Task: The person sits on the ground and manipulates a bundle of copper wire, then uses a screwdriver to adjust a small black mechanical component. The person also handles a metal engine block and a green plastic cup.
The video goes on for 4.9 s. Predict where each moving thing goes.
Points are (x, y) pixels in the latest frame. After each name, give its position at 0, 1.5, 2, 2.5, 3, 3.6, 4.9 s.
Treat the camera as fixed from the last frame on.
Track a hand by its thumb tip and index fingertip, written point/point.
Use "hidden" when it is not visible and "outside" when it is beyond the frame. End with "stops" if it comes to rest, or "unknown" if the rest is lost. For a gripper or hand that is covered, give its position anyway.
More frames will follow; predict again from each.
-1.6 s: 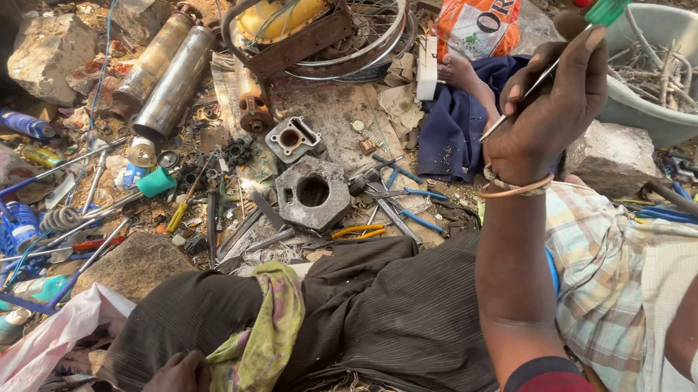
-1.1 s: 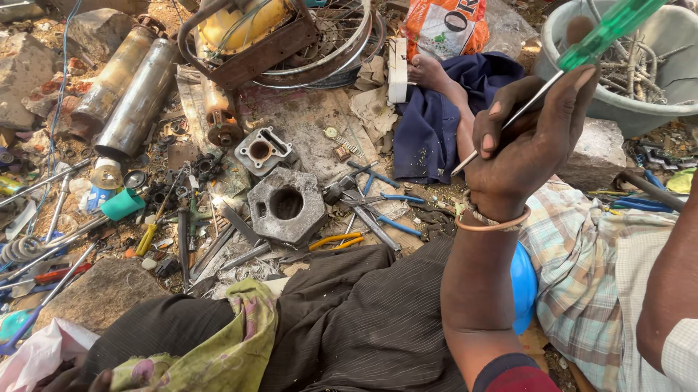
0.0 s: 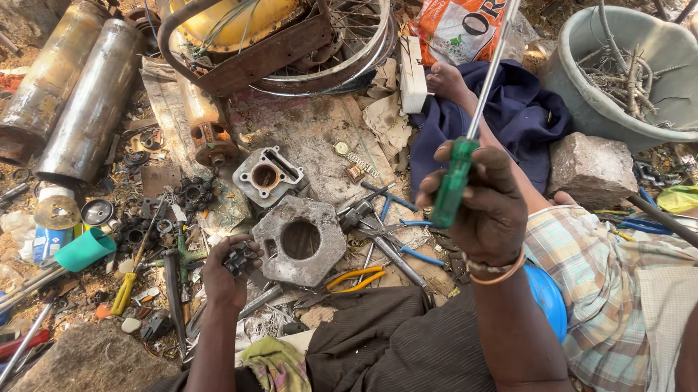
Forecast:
green-handled screwdriver: (470, 139) (258, 274) (256, 277) (241, 279) (242, 276) (224, 293) (126, 290)
small black mechanical component: (240, 259) (206, 250) (209, 249) (212, 249) (228, 250) (235, 249) (218, 248)
left hand: (223, 240)/(244, 236) (184, 235)/(204, 232) (187, 235)/(207, 232) (194, 237)/(212, 232) (209, 238)/(227, 233) (214, 238)/(232, 231) (198, 240)/(209, 229)
right hand: (473, 190)/(472, 152) (302, 275)/(301, 257) (302, 278)/(302, 259) (292, 275)/(306, 254) (300, 267)/(304, 253) (297, 279)/(289, 260) (185, 261)/(186, 226)

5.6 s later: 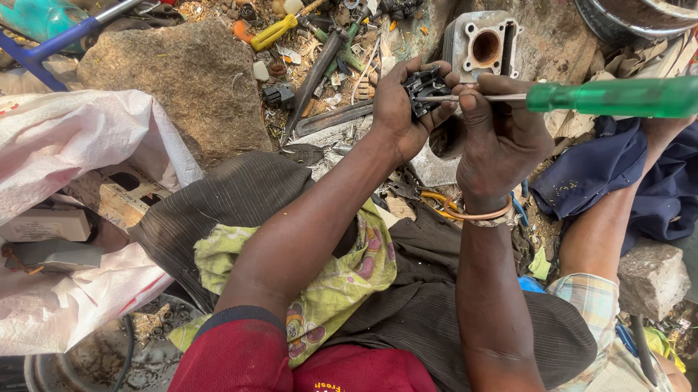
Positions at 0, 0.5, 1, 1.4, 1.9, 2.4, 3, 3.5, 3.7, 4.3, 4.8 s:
green-handled screwdriver: (543, 98) (539, 101) (546, 116) (333, 159) (322, 153) stops
small black mechanical component: (426, 90) (422, 86) (358, 61) (441, 110) (324, 7) (331, 8) (376, 48) (387, 64) (382, 61) (410, 99) (386, 61)
yellow-handled screwdriver: (296, 17) (296, 17) (296, 17) (296, 17) (296, 17) (491, 139) (455, 156) (468, 138) (467, 134) (451, 159) (469, 160)
left hand: (414, 59)/(444, 66) (410, 52)/(439, 61) (336, 29)/(364, 28) (439, 70)/(461, 90) outside outside outside/(402, 25) (395, 15)/(417, 48) (393, 20)/(409, 47) (421, 47)/(430, 76) (392, 21)/(409, 47)
right hand: (467, 90)/(490, 73) (468, 99)/(496, 73) (486, 129)/(494, 113) (347, 171)/(354, 159) (330, 24)/(296, 6) (471, 168)/(476, 151) (457, 180)/(472, 162) (482, 151)/(485, 139) (483, 146)/(487, 136) (468, 169)/(463, 166) (480, 187)/(488, 164)

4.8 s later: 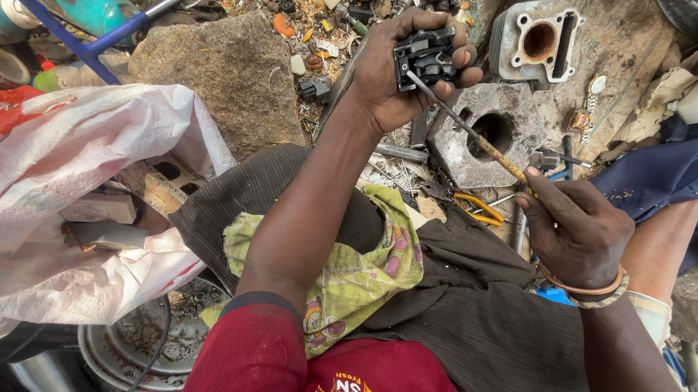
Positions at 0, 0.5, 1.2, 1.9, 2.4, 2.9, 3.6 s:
small black mechanical component: (425, 59) (427, 60) (418, 23) (536, 162) hidden hidden hidden
yellow-handled screwdriver: (509, 167) (519, 154) (551, 148) (543, 197) (539, 202) (518, 188) (629, 268)
left hand: (435, 16)/(452, 44) (436, 23)/(450, 49) outside (545, 192)/(557, 118) (590, 353)/outside unknown
right hand: (519, 196)/(531, 173) (548, 189)/(556, 166) (551, 189)/(555, 176) (539, 227)/(546, 213) (537, 233)/(548, 218) (525, 216)/(537, 200) (621, 269)/(624, 249)

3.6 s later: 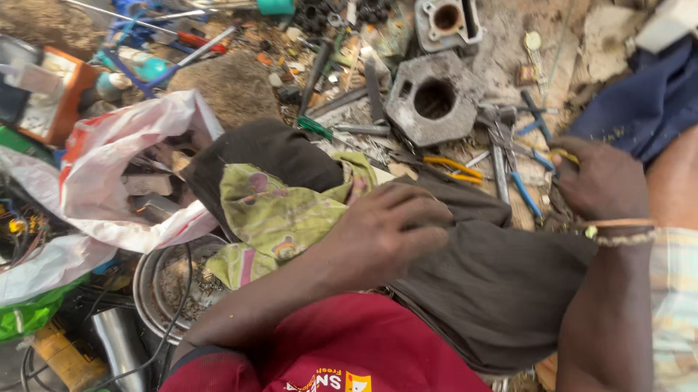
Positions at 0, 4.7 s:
right hand: (557, 158)/(556, 141) (477, 125)/(480, 118)

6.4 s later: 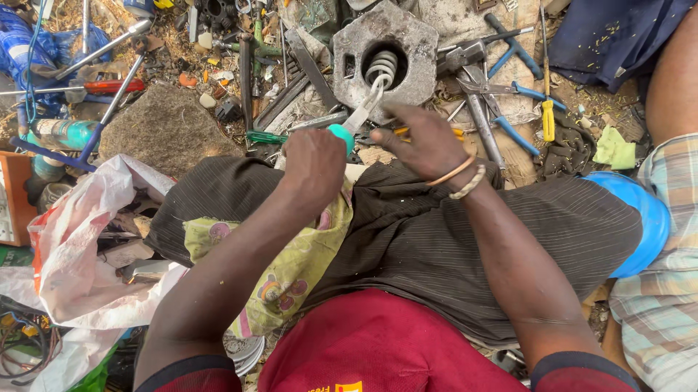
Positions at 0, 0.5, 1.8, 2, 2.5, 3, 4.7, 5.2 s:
heater coil with green plastic cup handle: (360, 112) (337, 103) (234, 208) (197, 191) hidden hidden hidden hidden
left hand: (333, 170)/(321, 158) (302, 144)/(291, 116) (225, 263)/(184, 238) (240, 270)/(213, 253) outside (193, 232)/(172, 213) unknown
right hand: (375, 138)/(383, 111) (370, 155)/(369, 127) (420, 88)/(429, 76) (411, 95)/(420, 85) (394, 99)/(409, 90) (397, 97)/(407, 89) unknown

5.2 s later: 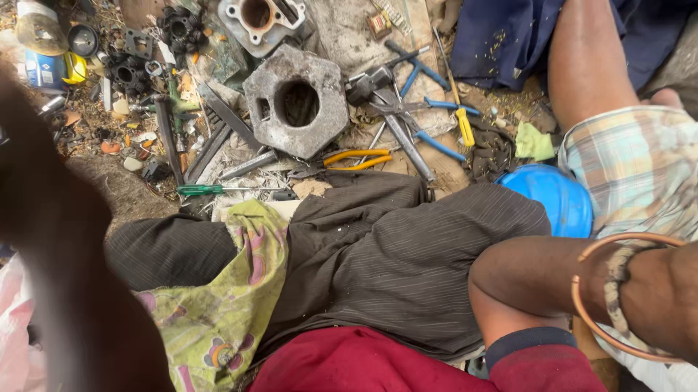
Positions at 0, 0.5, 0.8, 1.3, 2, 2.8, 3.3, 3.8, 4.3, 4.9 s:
finned metal engine block: (260, 19) (260, 19) (260, 19) (246, 15) (235, 15) (298, 94) (308, 102) (315, 102) (256, 103) (288, 102)

